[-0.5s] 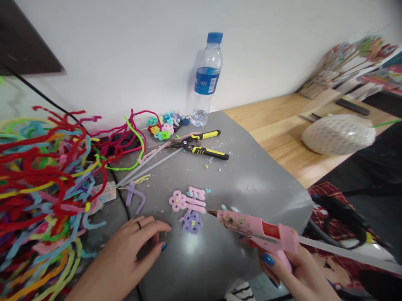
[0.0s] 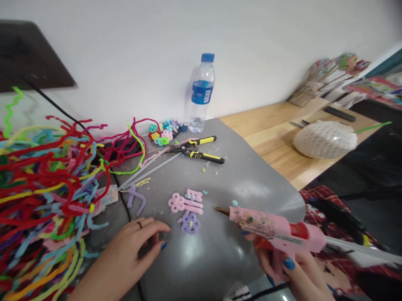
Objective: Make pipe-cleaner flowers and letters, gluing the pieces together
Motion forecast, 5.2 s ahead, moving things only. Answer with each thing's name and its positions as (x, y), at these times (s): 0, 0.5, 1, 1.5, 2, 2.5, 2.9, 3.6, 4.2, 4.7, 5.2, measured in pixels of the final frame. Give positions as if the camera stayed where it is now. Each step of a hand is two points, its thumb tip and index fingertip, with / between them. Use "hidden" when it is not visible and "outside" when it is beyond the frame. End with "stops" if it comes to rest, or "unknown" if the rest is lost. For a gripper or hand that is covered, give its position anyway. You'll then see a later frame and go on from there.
pink hot glue gun: (276, 232) (258, 228) (249, 229) (280, 204) (273, 172) (247, 159) (248, 162) stops
tiny light-blue pipe-cleaner piece: (205, 192) (205, 192) (205, 192) (205, 192) (205, 192) (205, 192) (205, 192) (205, 194) (215, 193) (208, 206) (203, 212)
right hand: (283, 251)/(281, 279) (259, 245)/(240, 247) (251, 247)/(241, 246) (284, 216)/(256, 223) (274, 171)/(265, 190) (250, 154)/(243, 170) (256, 183)/(261, 184) (208, 194)/(204, 196) (216, 194)/(213, 192) (210, 206)/(212, 210) (208, 211)/(204, 214)

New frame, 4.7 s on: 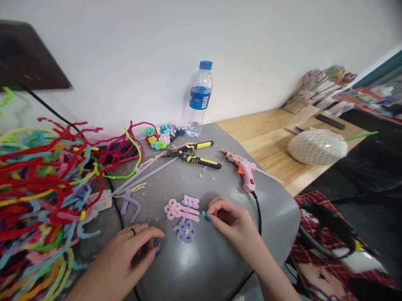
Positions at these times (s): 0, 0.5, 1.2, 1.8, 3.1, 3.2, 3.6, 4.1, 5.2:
tiny light-blue pipe-cleaner piece: (204, 213) (199, 220) (198, 220) (200, 220) (202, 217) (201, 217) (196, 218) stops
left hand: (153, 244)/(164, 239) (152, 245)/(165, 241) (152, 244)/(165, 240) (152, 244)/(164, 240) (172, 218)/(179, 224) (177, 215)/(181, 222) (184, 213)/(186, 218) (177, 210)/(180, 219) (178, 211)/(180, 219)
right hand: (207, 213)/(208, 217) (204, 218)/(201, 222) (204, 217)/(200, 222) (206, 219)/(202, 222) (206, 214)/(203, 219) (205, 214)/(204, 220) (206, 217)/(206, 223) (204, 213)/(202, 219) (201, 215)/(199, 222)

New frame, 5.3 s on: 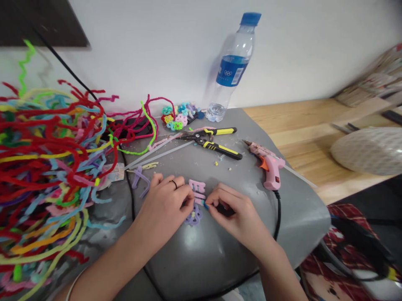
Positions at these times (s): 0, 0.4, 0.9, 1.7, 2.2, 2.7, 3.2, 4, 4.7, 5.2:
left hand: (187, 194)/(188, 203) (187, 194)/(188, 203) (187, 194)/(188, 202) (187, 194)/(188, 203) (187, 194)/(188, 202) (187, 194)/(188, 202) (186, 194)/(190, 200) (146, 171)/(153, 174) (139, 175)/(144, 175) (108, 177)/(113, 186)
right hand: (212, 202)/(209, 209) (213, 202)/(210, 207) (212, 202)/(208, 207) (210, 201)/(207, 205) (210, 199)/(207, 204) (210, 200)/(207, 204) (220, 190)/(217, 195) (239, 190)/(239, 192) (237, 185)/(228, 190) (234, 190)/(223, 195)

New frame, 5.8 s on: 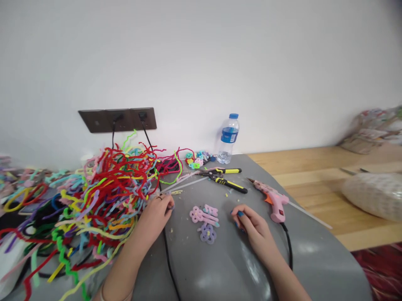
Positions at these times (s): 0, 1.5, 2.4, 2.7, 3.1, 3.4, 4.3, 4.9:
bent purple pipe cleaner: hidden (195, 201) (215, 217) (215, 231) (217, 225) (216, 231) (213, 222) (214, 219)
left hand: (167, 209)/(173, 208) (184, 203)/(187, 203) (197, 219)/(199, 222) (203, 229)/(203, 228) (203, 229)/(205, 229) (204, 227)/(205, 230) (209, 234)/(217, 240) (202, 223)/(205, 228)
right hand: (237, 210)/(232, 217) (238, 209)/(233, 215) (229, 217)/(219, 211) (224, 218)/(217, 232) (222, 226)/(220, 235) (227, 238)/(221, 242) (213, 214)/(210, 218) (215, 206)/(221, 210)

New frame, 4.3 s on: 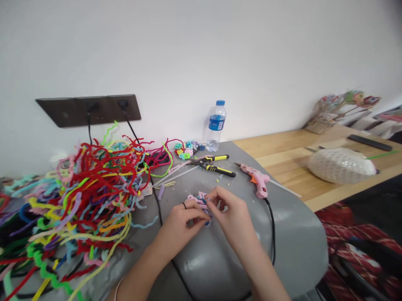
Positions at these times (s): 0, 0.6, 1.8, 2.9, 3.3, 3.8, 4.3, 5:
bent purple pipe cleaner: (207, 208) (207, 204) (196, 200) (202, 201) (204, 201) (198, 202) (199, 207) (203, 206)
left hand: (206, 220)/(213, 224) (198, 211)/(201, 215) (198, 207)/(199, 215) (199, 209)/(200, 211) (195, 207)/(199, 211) (197, 200)/(196, 205) (200, 200)/(199, 207) (200, 201)/(202, 207)
right hand: (208, 201)/(206, 205) (210, 193)/(215, 196) (199, 200)/(199, 204) (199, 202)/(194, 201) (201, 199)/(196, 201) (202, 203)/(199, 206) (205, 209)/(203, 215) (211, 207)/(209, 212)

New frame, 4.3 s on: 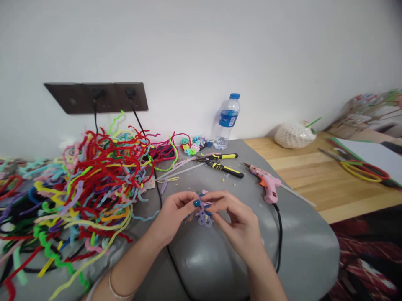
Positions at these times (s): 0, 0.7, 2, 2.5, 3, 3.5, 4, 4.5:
bent purple pipe cleaner: (203, 206) (207, 205) (211, 210) (213, 210) (214, 208) (215, 210) (217, 212) (213, 208)
left hand: (204, 199)/(202, 205) (204, 200)/(205, 206) (208, 207)/(207, 212) (208, 208)/(206, 211) (208, 205)/(207, 211) (206, 214)/(210, 208) (211, 217)/(212, 215) (208, 215)/(207, 215)
right hand: (209, 208)/(206, 215) (215, 207)/(213, 213) (219, 210)/(218, 217) (218, 206)/(218, 201) (221, 205)/(224, 196) (218, 206)/(223, 200) (220, 207)/(224, 200) (218, 210)/(216, 210)

